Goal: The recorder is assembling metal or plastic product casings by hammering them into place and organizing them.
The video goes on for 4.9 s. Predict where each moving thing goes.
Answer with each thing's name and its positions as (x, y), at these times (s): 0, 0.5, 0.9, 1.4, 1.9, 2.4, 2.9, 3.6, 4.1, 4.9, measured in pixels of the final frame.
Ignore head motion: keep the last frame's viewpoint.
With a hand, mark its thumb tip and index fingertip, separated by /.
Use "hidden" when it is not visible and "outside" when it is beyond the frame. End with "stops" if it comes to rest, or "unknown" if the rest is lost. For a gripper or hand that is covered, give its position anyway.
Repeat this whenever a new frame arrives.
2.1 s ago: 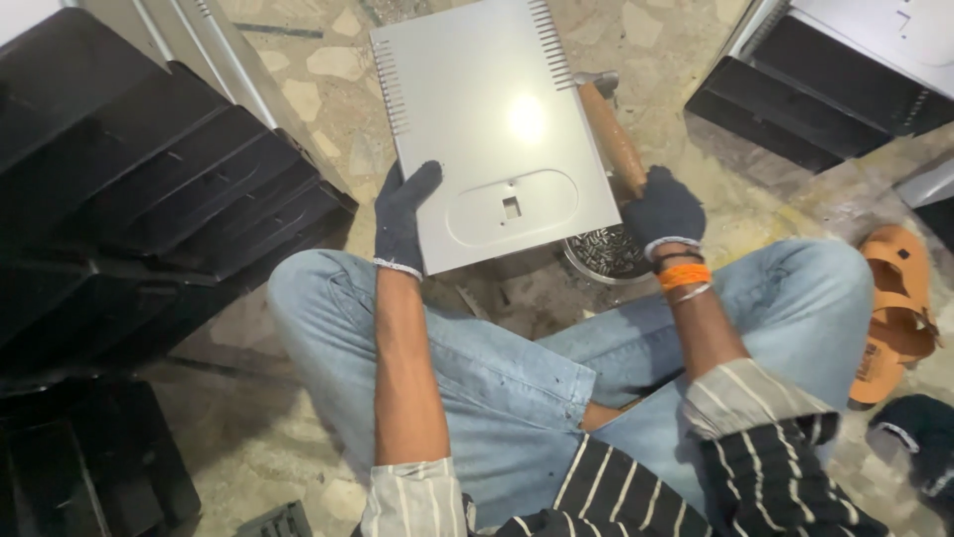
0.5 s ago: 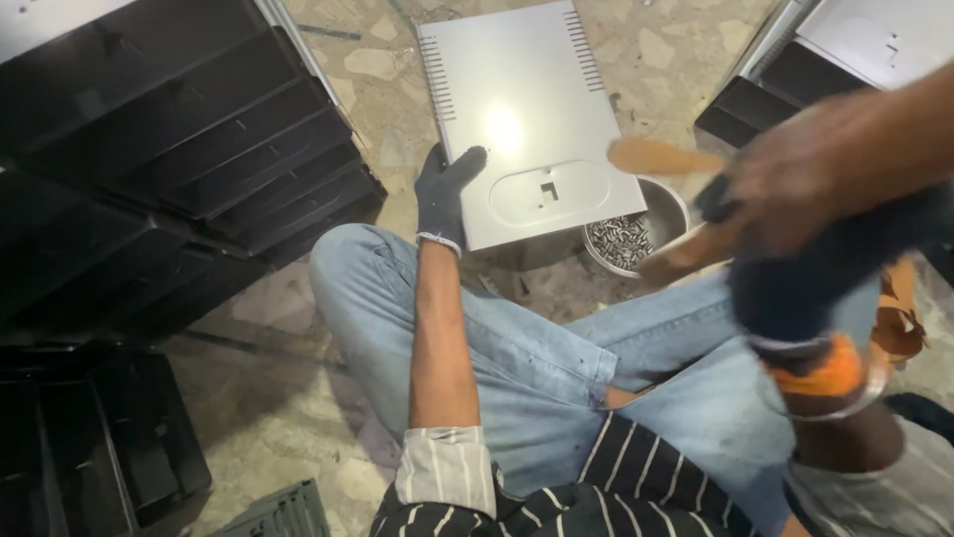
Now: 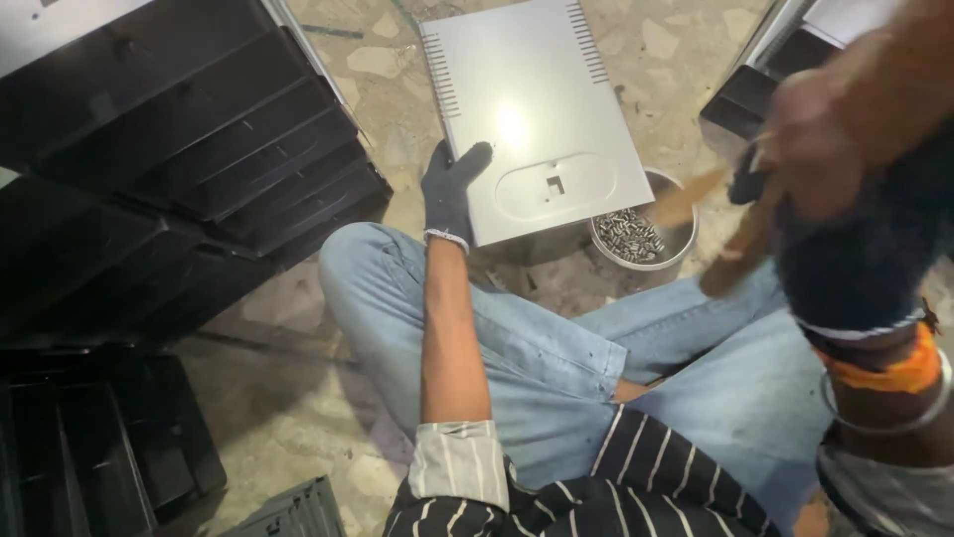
wooden-handled hammer: (842, 119) (782, 114) (654, 206) (648, 217) (664, 128) (640, 158) stops
silver vented metal casing: (534, 119) (538, 118) (527, 120) (532, 114) (539, 116) (541, 119) (588, 54) outside outside (18, 31)
left hand: (484, 147)/(477, 134) (487, 148)/(480, 135) (487, 151)/(479, 137) (490, 146)/(481, 131) (493, 147)/(485, 133) (492, 148)/(486, 132) (517, 166)/(524, 133) (385, 88)/(400, 40) (272, 205)/(269, 152) outside
right hand: (644, 223)/(664, 206) (704, 144)/(719, 139) (628, 222)/(652, 216) (621, 239)/(638, 234) (659, 156)/(673, 111) (654, 145)/(652, 146) (686, 154)/(653, 142) (378, 155)/outside (107, 229)/outside (222, 3)/outside

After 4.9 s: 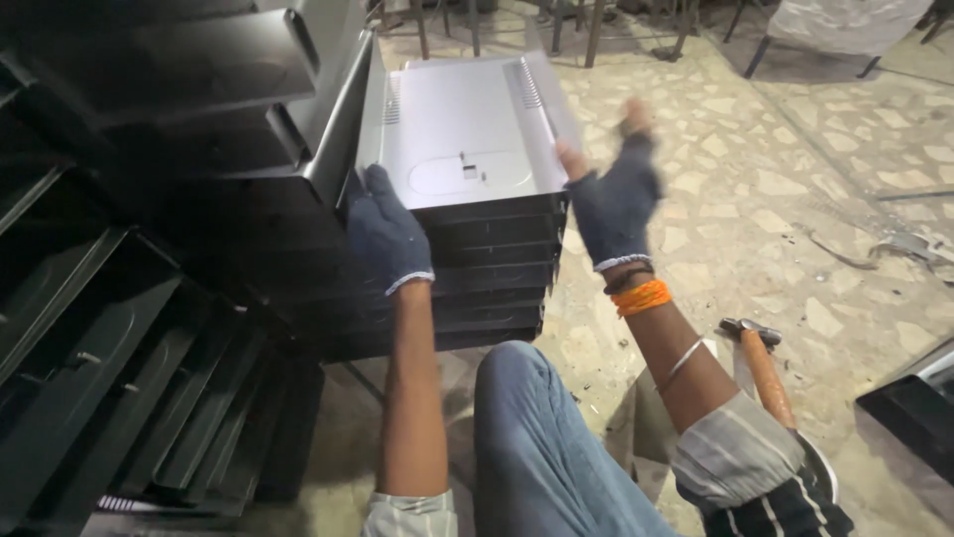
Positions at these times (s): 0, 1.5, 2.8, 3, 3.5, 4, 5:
left hand: (371, 168)/(366, 169) (652, 302)/(645, 283) (639, 348)/(639, 336) (640, 346)/(643, 334) (643, 339)/(645, 327) stops
right hand: (560, 148)/(610, 107) (718, 315)/(724, 314) (732, 425)/(731, 427) (736, 398)/(738, 395) (678, 388)/(671, 372) (697, 376)/(693, 352) (652, 475)/(656, 464)

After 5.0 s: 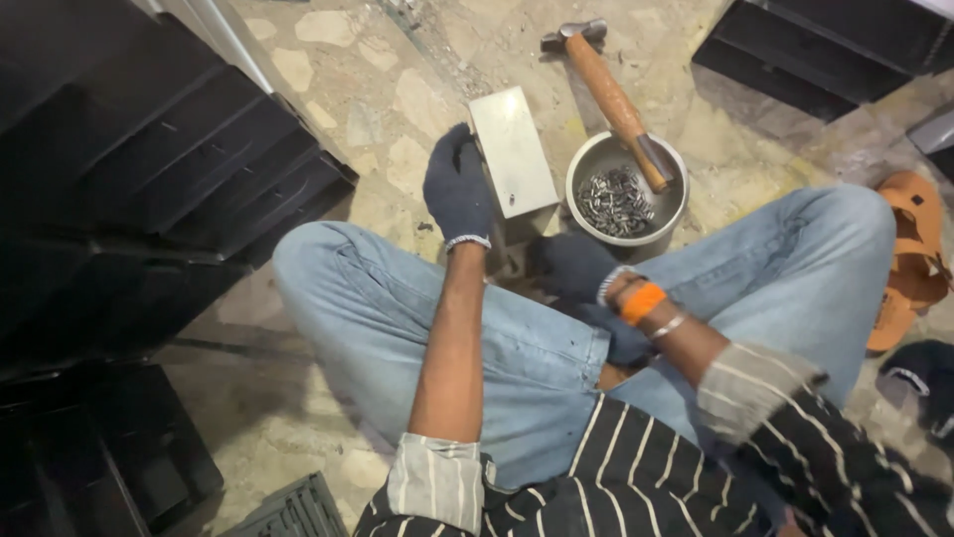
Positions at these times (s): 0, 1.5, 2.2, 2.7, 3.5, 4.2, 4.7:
silver vented metal casing: outside outside outside outside outside (889, 26) outside
small metal rivet: hidden hidden (505, 137) (540, 141) stops
left hand: (467, 146)/(463, 131) (462, 148)/(459, 136) (458, 142)/(455, 132) (499, 86)/(498, 62) (820, 132)/(817, 103) (720, 177)/(732, 157) (752, 302)/(777, 303)
right hand: (535, 281)/(536, 266) (573, 177)/(581, 171) (515, 148)/(514, 135) (650, 126)/(650, 117) outside (755, 191)/(779, 159) (744, 104)/(735, 78)

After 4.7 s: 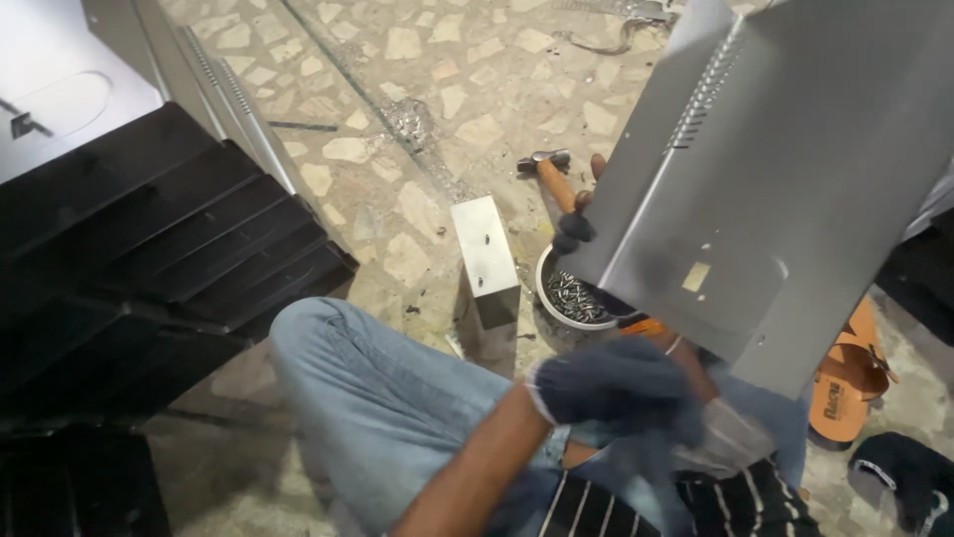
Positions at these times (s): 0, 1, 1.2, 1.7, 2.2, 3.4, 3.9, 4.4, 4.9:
silver vented metal casing: (775, 186) (460, 181) (463, 183) (465, 190) (469, 204) stops
left hand: (653, 367)/(675, 369) (394, 243)/(399, 230) (393, 238)/(403, 228) (390, 241)/(395, 227) (424, 246)/(415, 230) stops
right hand: (655, 216)/(650, 197) (543, 237)/(546, 193) (543, 241)/(554, 191) (543, 251)/(560, 195) (547, 276)/(555, 225) (549, 276)/(563, 229) (544, 268)/(556, 224) stops

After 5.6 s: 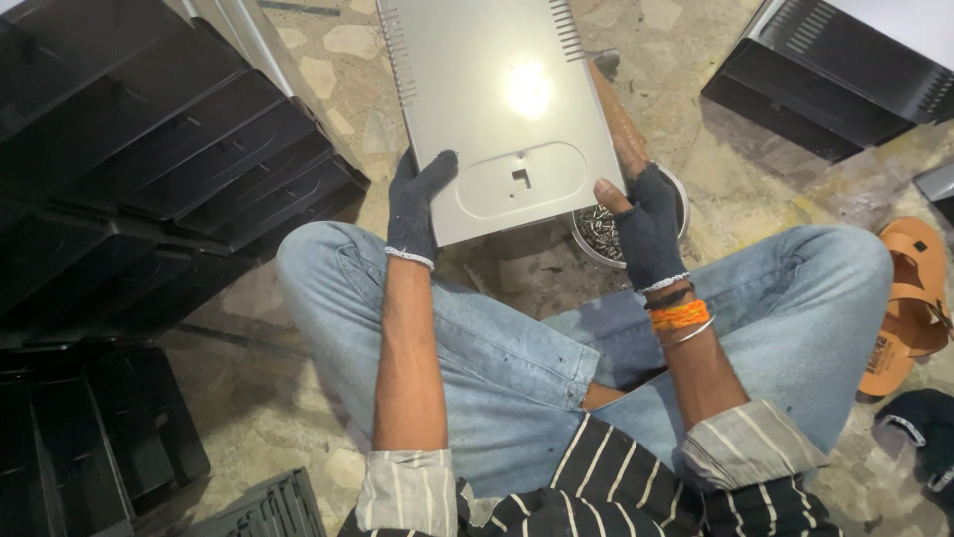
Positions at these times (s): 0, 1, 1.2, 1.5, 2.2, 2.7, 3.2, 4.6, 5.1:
wooden-handled hammer: (623, 131) (627, 117) (662, 88) (680, 190) (773, 82) (677, 126) (580, 214) (647, 122) (627, 132)
silver vented metal casing: (501, 107) (509, 105) (513, 104) (512, 103) (519, 100) (511, 105) (517, 99) (515, 104) (520, 110)
right hand: (599, 187)/(611, 139) (632, 130)/(647, 118) (654, 142)/(678, 111) (650, 183)/(670, 177) (576, 232)/(600, 211) (641, 176)/(669, 158) (560, 249)/(582, 230) (623, 122)/(655, 105) (629, 153)/(641, 143)

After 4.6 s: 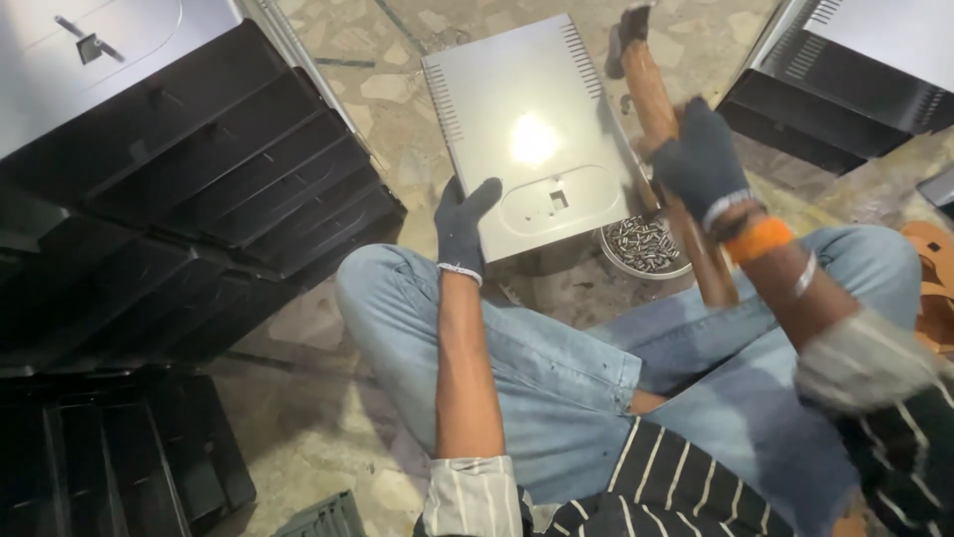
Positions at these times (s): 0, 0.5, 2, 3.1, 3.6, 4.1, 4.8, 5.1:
wooden-handled hammer: (663, 142) (640, 155) stops
silver vented metal casing: (529, 137) (533, 143) outside (34, 14) (34, 14) hidden hidden hidden
small metal rivet: hidden hidden hidden hidden hidden hidden (564, 232) (539, 233)
left hand: (494, 182)/(485, 167) (493, 187)/(483, 172) (34, 47)/(40, 20) (468, 184)/(465, 173) (507, 220)/(509, 206) (510, 196)/(516, 189) (509, 189)/(514, 186) (506, 189)/(510, 186)
right hand: (641, 144)/(667, 128) (643, 174)/(652, 165) outside (576, 171)/(578, 161) (619, 243)/(624, 236) (627, 243)/(629, 240) (583, 227)/(571, 222) (570, 248)/(544, 231)

